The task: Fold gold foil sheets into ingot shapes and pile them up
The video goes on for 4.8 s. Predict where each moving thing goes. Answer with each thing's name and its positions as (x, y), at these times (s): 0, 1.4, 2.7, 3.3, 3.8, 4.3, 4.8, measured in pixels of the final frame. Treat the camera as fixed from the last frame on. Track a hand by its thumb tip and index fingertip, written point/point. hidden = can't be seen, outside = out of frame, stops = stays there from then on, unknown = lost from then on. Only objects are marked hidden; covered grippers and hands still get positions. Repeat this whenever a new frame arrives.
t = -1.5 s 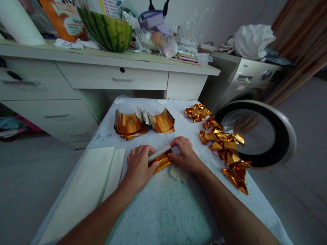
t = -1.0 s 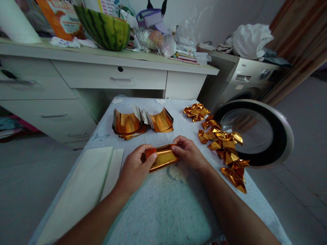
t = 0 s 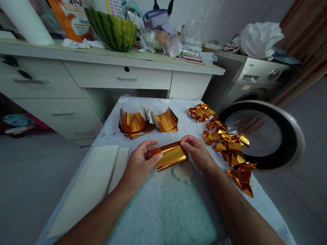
left hand: (163, 154)/(157, 144) (158, 149)/(157, 149) (157, 149)/(157, 151) (155, 149)/(155, 152) (155, 150)/(154, 152) (154, 150)/(154, 153) (153, 153)/(154, 156)
right hand: (180, 142)/(182, 145) (180, 143)/(183, 146) (179, 144)/(181, 146) (180, 144)/(181, 148) (179, 145)/(178, 147) (179, 146)/(178, 148) (177, 147)/(176, 149)

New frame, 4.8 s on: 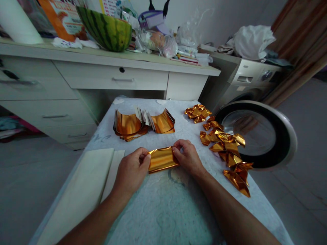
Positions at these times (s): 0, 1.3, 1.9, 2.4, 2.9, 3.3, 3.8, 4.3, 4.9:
left hand: (150, 155)/(151, 159) (148, 157)/(147, 160) (151, 158)/(158, 160) (169, 173)/(172, 160) (169, 176)/(170, 160) (169, 177)/(170, 160) (156, 187)/(161, 173) (152, 192)/(156, 177) (152, 193)/(157, 179)
right hand: (175, 149)/(173, 151) (173, 151)/(172, 153) (172, 151)/(172, 152) (172, 150)/(173, 152) (174, 150)/(171, 146) (171, 152)/(166, 153) (166, 162)/(165, 152) (158, 171)/(164, 153) (175, 167)/(169, 153)

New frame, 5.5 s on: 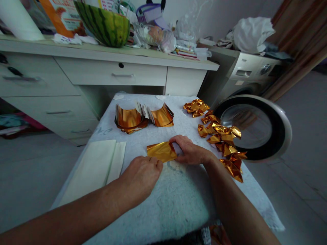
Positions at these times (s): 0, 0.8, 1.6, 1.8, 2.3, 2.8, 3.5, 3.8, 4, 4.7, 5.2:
left hand: (155, 168)/(157, 171) (154, 177)/(161, 164) (155, 168)/(158, 169) (159, 165)/(161, 163) (159, 164)/(161, 162) (157, 158)/(159, 161) (155, 156)/(154, 161) (154, 155)/(153, 160) (154, 155)/(152, 160) stops
right hand: (177, 159)/(169, 145) (164, 158)/(168, 153) (180, 156)/(179, 149) (177, 155)/(178, 151) (172, 159)/(170, 157) (172, 153)/(172, 156) (172, 151)/(173, 155) (172, 152)/(174, 155) stops

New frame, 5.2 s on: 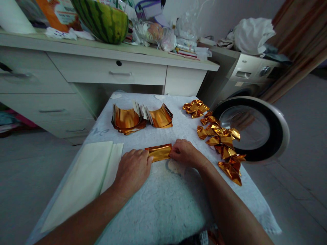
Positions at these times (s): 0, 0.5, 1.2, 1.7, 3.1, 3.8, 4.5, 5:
left hand: (151, 157)/(147, 161) (151, 158)/(148, 161) (154, 163)/(160, 161) (151, 170)/(164, 160) (145, 177)/(153, 164) (145, 178)/(152, 165) (144, 178)/(152, 166) (145, 169)/(147, 171)
right hand: (171, 154)/(174, 157) (170, 154)/(174, 157) (171, 154)/(174, 156) (178, 153)/(176, 153) (154, 157)/(161, 155) (172, 156)/(177, 142) (162, 156)/(167, 135) (162, 157)/(166, 139)

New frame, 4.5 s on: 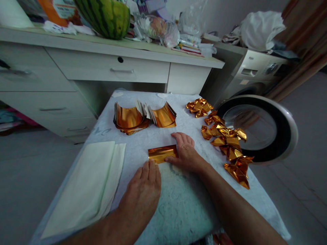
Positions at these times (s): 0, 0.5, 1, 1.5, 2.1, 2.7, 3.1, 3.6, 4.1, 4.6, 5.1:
gold foil sheet with white backing: (163, 154) (163, 155) (165, 156) (167, 155) (171, 154) (167, 150) (158, 144) (162, 153) stops
left hand: (148, 180)/(155, 167) (149, 171)/(151, 172) (157, 162)/(160, 147) (158, 161)/(161, 162) (162, 154)/(163, 151) (166, 159)/(167, 146) (160, 152)/(160, 139) (156, 149)/(153, 140) unknown
right hand: (166, 157)/(171, 135) (166, 158)/(170, 139) (169, 159)/(171, 148) (174, 152)/(173, 150) (179, 144)/(180, 146) (171, 146)/(169, 145) (160, 168)/(156, 151) (176, 142)/(181, 141) (172, 146)/(174, 146) (173, 148)/(172, 144) (173, 148)/(169, 142)

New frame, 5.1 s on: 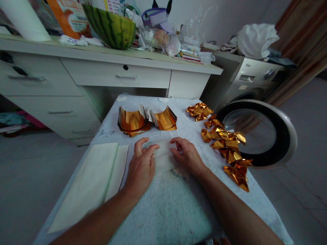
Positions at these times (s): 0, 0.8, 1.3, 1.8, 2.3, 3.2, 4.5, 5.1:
left hand: (151, 155)/(159, 148) (159, 164)/(165, 162) (156, 165)/(164, 161) (148, 171)/(158, 168) (157, 171)/(157, 172) (155, 160)/(158, 151) (154, 160)/(147, 155) (153, 159)/(150, 152)
right hand: (173, 150)/(170, 144) (175, 152)/(170, 151) (172, 179)/(167, 163) (175, 172)/(168, 164) (173, 173)/(168, 165) (169, 156)/(170, 158) (167, 157)/(170, 158) (166, 158)/(170, 158)

